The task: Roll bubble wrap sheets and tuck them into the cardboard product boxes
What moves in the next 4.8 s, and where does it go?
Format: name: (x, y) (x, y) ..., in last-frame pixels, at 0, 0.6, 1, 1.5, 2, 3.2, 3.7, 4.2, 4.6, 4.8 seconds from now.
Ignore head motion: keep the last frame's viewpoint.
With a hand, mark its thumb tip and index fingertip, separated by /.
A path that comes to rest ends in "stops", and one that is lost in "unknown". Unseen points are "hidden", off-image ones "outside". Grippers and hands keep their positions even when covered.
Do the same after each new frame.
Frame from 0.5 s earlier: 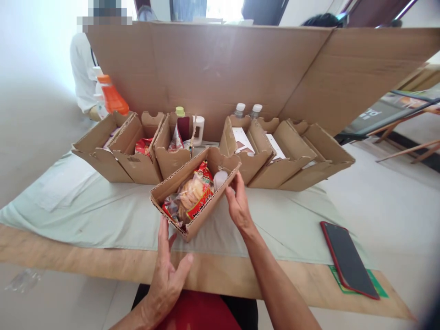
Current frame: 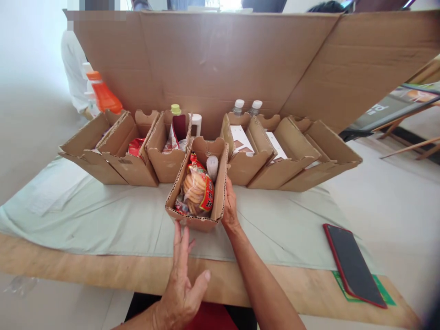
cardboard box with biscuit packet: (199, 186) (210, 151) (210, 134) stops
cardboard box with white and maroon snack bag: (170, 145) (170, 145) (170, 145) (164, 168) (230, 239) (235, 187) stops
bubble wrap sheet: hidden hidden hidden hidden hidden hidden (62, 178) (86, 228) (179, 243) (210, 260)
left hand: (202, 267)/(185, 229) (227, 198)/(207, 174) (205, 218)/(193, 192) (140, 237)/(137, 222) (167, 263)/(168, 224) (176, 257)/(182, 233) (65, 182)/(59, 178) (96, 221)/(101, 225) (172, 259)/(177, 249) (181, 271)/(189, 256)
right hand: (221, 184)/(218, 171) (229, 184)/(221, 184) (199, 175)/(199, 160) (189, 200)/(179, 201) (293, 281)/(284, 230) unknown

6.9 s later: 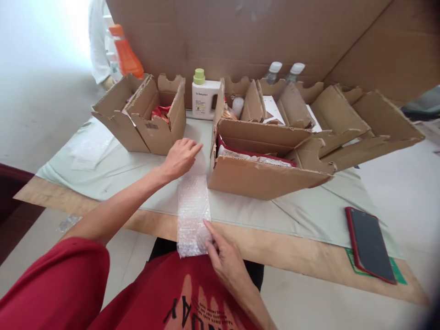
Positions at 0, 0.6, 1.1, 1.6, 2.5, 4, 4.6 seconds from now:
cardboard box with white and maroon snack bag: (265, 160) (265, 160) (265, 160) (265, 160) (265, 160) (274, 159) (275, 153)
bubble wrap sheet: (194, 204) (193, 185) (189, 186) (190, 192) (191, 204) (267, 142) hidden
left hand: (188, 158)/(197, 150) (179, 208)/(183, 193) (182, 214)/(183, 194) (179, 209)/(181, 196) (180, 212)/(183, 196) (269, 176)/(253, 172) (254, 169)/(259, 158)
right hand: (210, 242)/(201, 223) (214, 220)/(212, 206) (202, 217)/(192, 215) (201, 218)/(194, 211) (201, 220)/(198, 209) (283, 138)/(282, 139) unknown

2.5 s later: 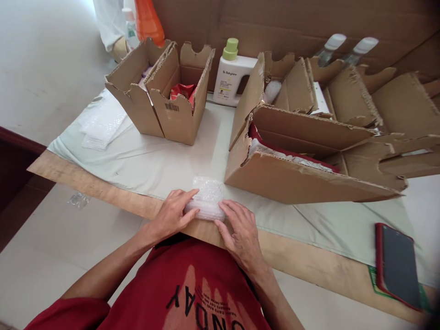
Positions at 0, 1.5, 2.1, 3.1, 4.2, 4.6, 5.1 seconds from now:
cardboard box with white and maroon snack bag: (306, 160) (332, 159) (344, 151) (275, 152) (230, 147) (228, 137) (230, 111)
bubble wrap sheet: (208, 200) (293, 153) hidden (241, 97) stops
left hand: (195, 206)/(200, 191) (321, 185)/(295, 176) (302, 174)/(311, 161) (225, 186)/(213, 156) (198, 165)/(200, 152) (191, 164)/(199, 152) (202, 159)/(204, 155)
right hand: (219, 219)/(216, 206) (347, 137)/(340, 138) unknown

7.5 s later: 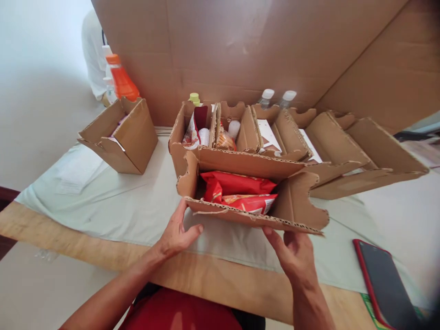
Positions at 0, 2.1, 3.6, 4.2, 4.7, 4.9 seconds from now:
cardboard box with red snack bags: (244, 194) (253, 184) stops
bubble wrap sheet: hidden (131, 217) (169, 240) (154, 247) (152, 254) (150, 248)
left hand: (199, 227)/(196, 201) (171, 233)/(172, 239) (162, 182)/(168, 170) (160, 192)/(160, 177) (169, 205)/(173, 193) (152, 230)/(164, 216)
right hand: (262, 225)/(266, 214) (259, 256)/(263, 237) (180, 298)/(168, 285) (159, 329)/(147, 310) outside (150, 312)/(143, 306)

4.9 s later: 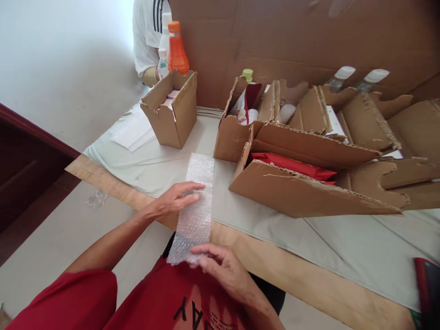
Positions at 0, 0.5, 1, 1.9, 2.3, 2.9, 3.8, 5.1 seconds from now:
cardboard box with red snack bags: (306, 174) (306, 174) (306, 174) (306, 174) (306, 174) (306, 174) (306, 174) (307, 185)
bubble wrap sheet: (195, 209) (198, 186) (197, 185) (199, 191) (199, 194) (199, 191) (204, 208) (380, 165)
left hand: (197, 195)/(205, 187) (184, 206)/(187, 190) (186, 215)/(189, 197) (187, 209)/(193, 198) (190, 213)/(195, 197) (184, 195)/(182, 184) (204, 212)/(201, 202) (252, 179)/(271, 179)
right hand: (197, 255)/(188, 251) (219, 210)/(217, 192) (206, 217)/(197, 214) (210, 209)/(203, 201) (208, 212)/(201, 205) (209, 201)/(204, 192) (211, 219)/(208, 206) (410, 183)/(401, 165)

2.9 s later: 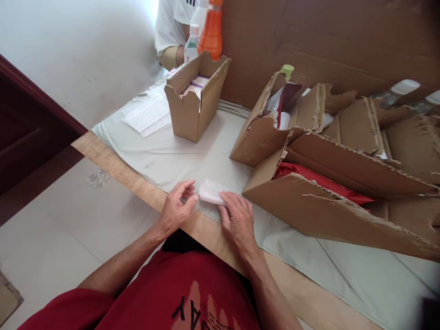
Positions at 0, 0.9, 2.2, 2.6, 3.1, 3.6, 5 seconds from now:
cardboard box with red snack bags: (333, 192) (333, 192) (340, 209) (344, 204) (358, 203) (367, 197) (265, 206)
bubble wrap sheet: (212, 192) (219, 213) outside (299, 173) (298, 176) (301, 174) (301, 174)
left hand: (197, 194)/(196, 182) (220, 219)/(215, 205) (284, 194)/(310, 198) (281, 194)/(308, 200) (284, 195)/(311, 199) (268, 194)/(264, 150) (222, 196)/(214, 178)
right hand: (222, 204)/(217, 194) (224, 225)/(222, 210) outside (310, 173)/(302, 188) (304, 192)/(285, 186) unknown

